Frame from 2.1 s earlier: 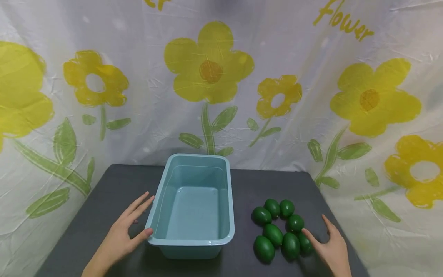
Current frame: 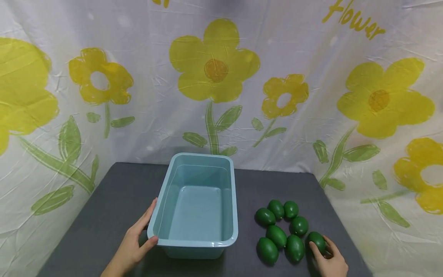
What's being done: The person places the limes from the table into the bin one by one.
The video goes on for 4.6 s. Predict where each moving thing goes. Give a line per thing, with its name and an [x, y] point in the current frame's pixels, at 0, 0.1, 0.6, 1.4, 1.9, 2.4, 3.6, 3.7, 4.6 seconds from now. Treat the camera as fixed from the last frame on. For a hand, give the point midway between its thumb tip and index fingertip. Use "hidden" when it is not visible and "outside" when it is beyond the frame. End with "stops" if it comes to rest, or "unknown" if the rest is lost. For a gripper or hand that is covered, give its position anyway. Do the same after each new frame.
green lime: [316, 243] [317, 242] [320, 229] [308, 202] [293, 190] [270, 180] [221, 179] [188, 215] [188, 215]
right hand: [313, 238] [314, 237] [318, 223] [305, 197] [289, 184] [266, 176] [225, 164] [227, 164] [265, 168]

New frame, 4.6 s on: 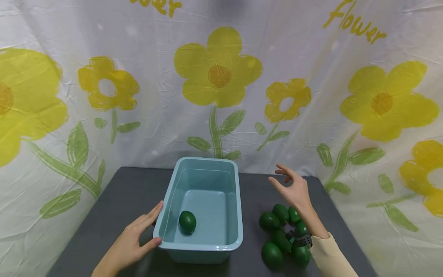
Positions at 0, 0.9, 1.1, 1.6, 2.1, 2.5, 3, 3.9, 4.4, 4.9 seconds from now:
green lime: [301, 256] [301, 256] [301, 256] [301, 256] [301, 252] [302, 251] [304, 243] [303, 222] [285, 207] [270, 196]
right hand: [268, 171] [299, 200] [307, 211] [303, 236] [297, 244] [296, 250] [299, 242] [297, 218] [279, 205] [266, 196]

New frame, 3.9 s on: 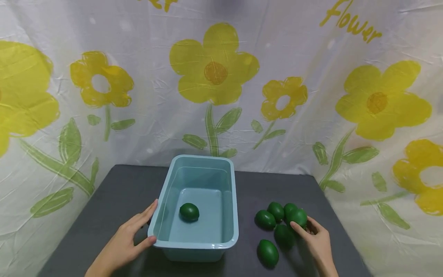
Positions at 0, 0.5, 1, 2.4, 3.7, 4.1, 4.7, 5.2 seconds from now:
green lime: [298, 220] [281, 206] [265, 195] [234, 178] [208, 193] stops
right hand: [292, 216] [275, 203] [261, 194] [229, 178] [248, 181] [265, 190] [265, 217] [259, 247]

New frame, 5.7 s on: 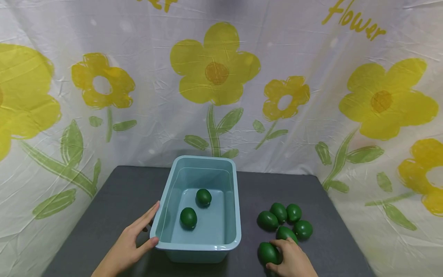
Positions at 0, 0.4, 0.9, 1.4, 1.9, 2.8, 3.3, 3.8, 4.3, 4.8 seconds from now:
green lime: [269, 254] [267, 243] [269, 231] [271, 215] [263, 200] [244, 179] [234, 180] [210, 207] stops
right hand: [263, 254] [260, 244] [265, 227] [268, 212] [260, 198] [241, 179] [230, 179] [230, 177] [254, 173] [269, 179]

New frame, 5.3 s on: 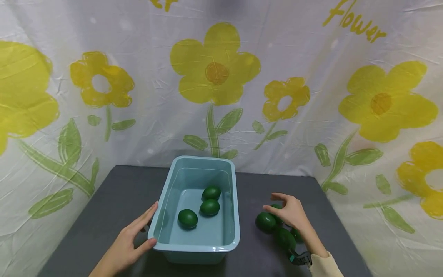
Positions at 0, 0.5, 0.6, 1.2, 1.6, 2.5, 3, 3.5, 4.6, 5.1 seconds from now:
green lime: [266, 222] [266, 222] [266, 222] [264, 224] [264, 223] [271, 195] [270, 184] [259, 176] [226, 175] [178, 239]
right hand: [263, 200] [262, 212] [262, 214] [263, 223] [262, 220] [270, 194] [269, 184] [258, 177] [226, 174] [230, 174]

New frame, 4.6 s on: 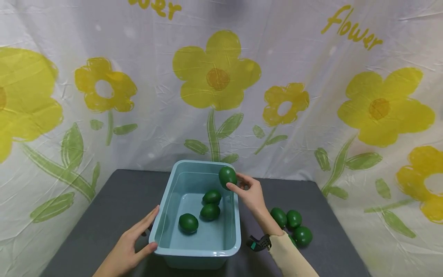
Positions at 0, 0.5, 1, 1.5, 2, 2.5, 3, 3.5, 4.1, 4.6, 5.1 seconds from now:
green lime: [228, 178] [180, 241] stops
green lime: [286, 244] [286, 244] [286, 244] [286, 244] [286, 244] [286, 244] [286, 244] [287, 244] [287, 243] [289, 232] [287, 220]
right hand: [226, 178] [230, 178] [253, 174] [283, 180] [303, 195] [294, 216] [290, 234] [283, 246] [284, 245] [285, 233] [283, 220]

